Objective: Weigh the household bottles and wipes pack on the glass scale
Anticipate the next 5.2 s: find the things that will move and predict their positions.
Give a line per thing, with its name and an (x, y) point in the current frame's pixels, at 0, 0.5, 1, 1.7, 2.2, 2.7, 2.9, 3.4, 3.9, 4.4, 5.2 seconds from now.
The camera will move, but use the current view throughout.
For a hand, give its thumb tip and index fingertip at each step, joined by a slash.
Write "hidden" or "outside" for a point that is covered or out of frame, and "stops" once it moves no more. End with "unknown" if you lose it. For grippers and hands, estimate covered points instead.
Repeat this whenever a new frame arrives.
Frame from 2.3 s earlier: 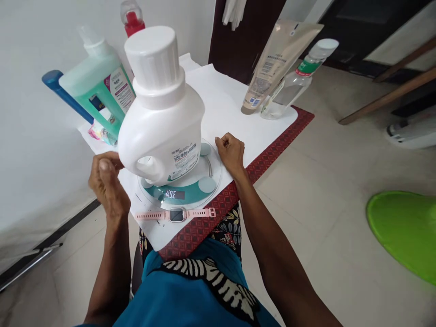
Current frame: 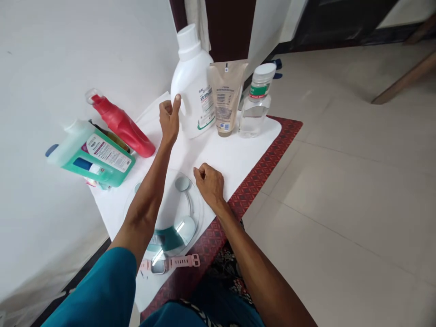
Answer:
white detergent jug: (195, 91) (193, 99) stops
red detergent bottle: (125, 128) (125, 128) (118, 141) (103, 174) (118, 187) (127, 175) (127, 175) (127, 175) (121, 179) (166, 124) (199, 118)
left hand: (175, 94)/(170, 106) (127, 124)/(125, 141) unknown
right hand: (195, 169)/(200, 177) (194, 169)/(199, 177) (195, 167)/(200, 176) (196, 167)/(200, 175) (196, 167)/(200, 176) (195, 166)/(201, 176) (195, 166)/(201, 176) (195, 166)/(201, 176) (196, 163)/(201, 174) (216, 155)/(210, 171) (212, 158)/(208, 172)

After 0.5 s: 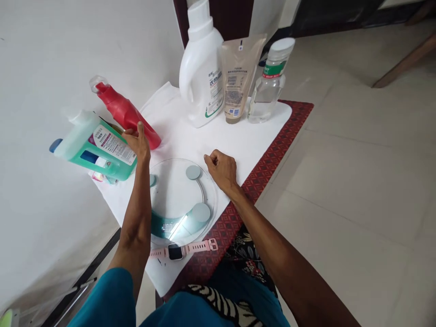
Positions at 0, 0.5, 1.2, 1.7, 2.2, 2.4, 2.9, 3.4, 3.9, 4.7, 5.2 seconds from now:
red detergent bottle: (129, 116) (127, 129) (122, 158) (134, 174) (137, 166) (137, 166) (137, 166) (135, 168) (179, 107) (211, 102) (212, 106)
right hand: (205, 156)/(212, 164) (206, 155)/(212, 163) (207, 154)/(212, 162) (207, 154)/(212, 163) (206, 154)/(213, 163) (206, 154)/(213, 163) (206, 154)/(213, 163) (207, 150)/(213, 161) (231, 139)/(223, 157) (226, 143)/(221, 158) (220, 148)/(218, 162)

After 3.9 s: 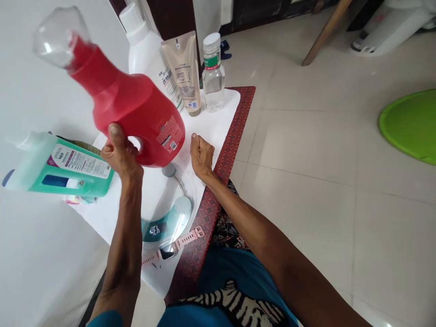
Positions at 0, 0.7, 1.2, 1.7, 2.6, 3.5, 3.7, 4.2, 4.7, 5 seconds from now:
red detergent bottle: (135, 114) (166, 103) (167, 106) stops
translucent green detergent bottle: (65, 167) (65, 167) (65, 167) (70, 169) (38, 194) (102, 184) (101, 182) (101, 182) (97, 185) (95, 174)
left hand: (108, 119)/(119, 147) (152, 103)/(156, 126) (76, 167)/(54, 173) (70, 175)/(55, 182) (19, 214)/(32, 227) (74, 215)/(100, 215) (65, 231)/(95, 222) (82, 233)/(101, 232) (72, 230)/(100, 219) (70, 190)/(85, 213)
right hand: (192, 133)/(191, 150) (189, 137)/(189, 153) (186, 143)/(189, 156) stops

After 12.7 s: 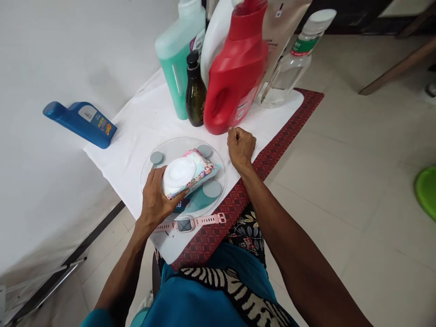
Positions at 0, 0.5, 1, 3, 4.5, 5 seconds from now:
wet wipes pack: (188, 174) (187, 175) (187, 178) (154, 94) (162, 108) (162, 108)
blue plastic bottle: (85, 123) (85, 123) (85, 123) (85, 123) (86, 132) (131, 147)
left hand: (186, 188)/(172, 167) (174, 180)/(169, 165) (176, 182)/(169, 168) (156, 98)/(144, 98) (92, 127)/(75, 127) (139, 152)/(129, 147)

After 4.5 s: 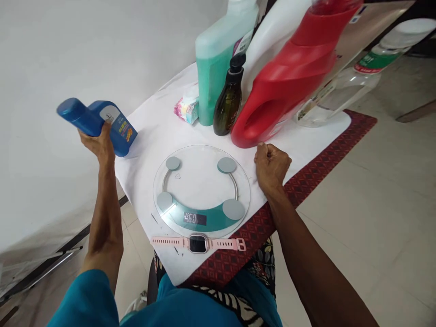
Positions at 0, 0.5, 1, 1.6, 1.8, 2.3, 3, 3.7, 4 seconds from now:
blue plastic bottle: (104, 125) (160, 156) (197, 172) (195, 168) (195, 167) (189, 180) (368, 142) (331, 121) (328, 127)
left hand: (110, 121)/(93, 118) (166, 162)/(154, 153) (203, 182)/(182, 168) (148, 146)/(148, 150) (154, 150)/(152, 150) stops
right hand: (263, 146)/(258, 160) (263, 146)/(256, 159) (262, 147)/(255, 160) (235, 158)/(227, 156) (200, 182)/(209, 150) (187, 199)/(202, 171) (346, 146)/(396, 141) (310, 132)/(362, 130) (268, 177)/(289, 175)

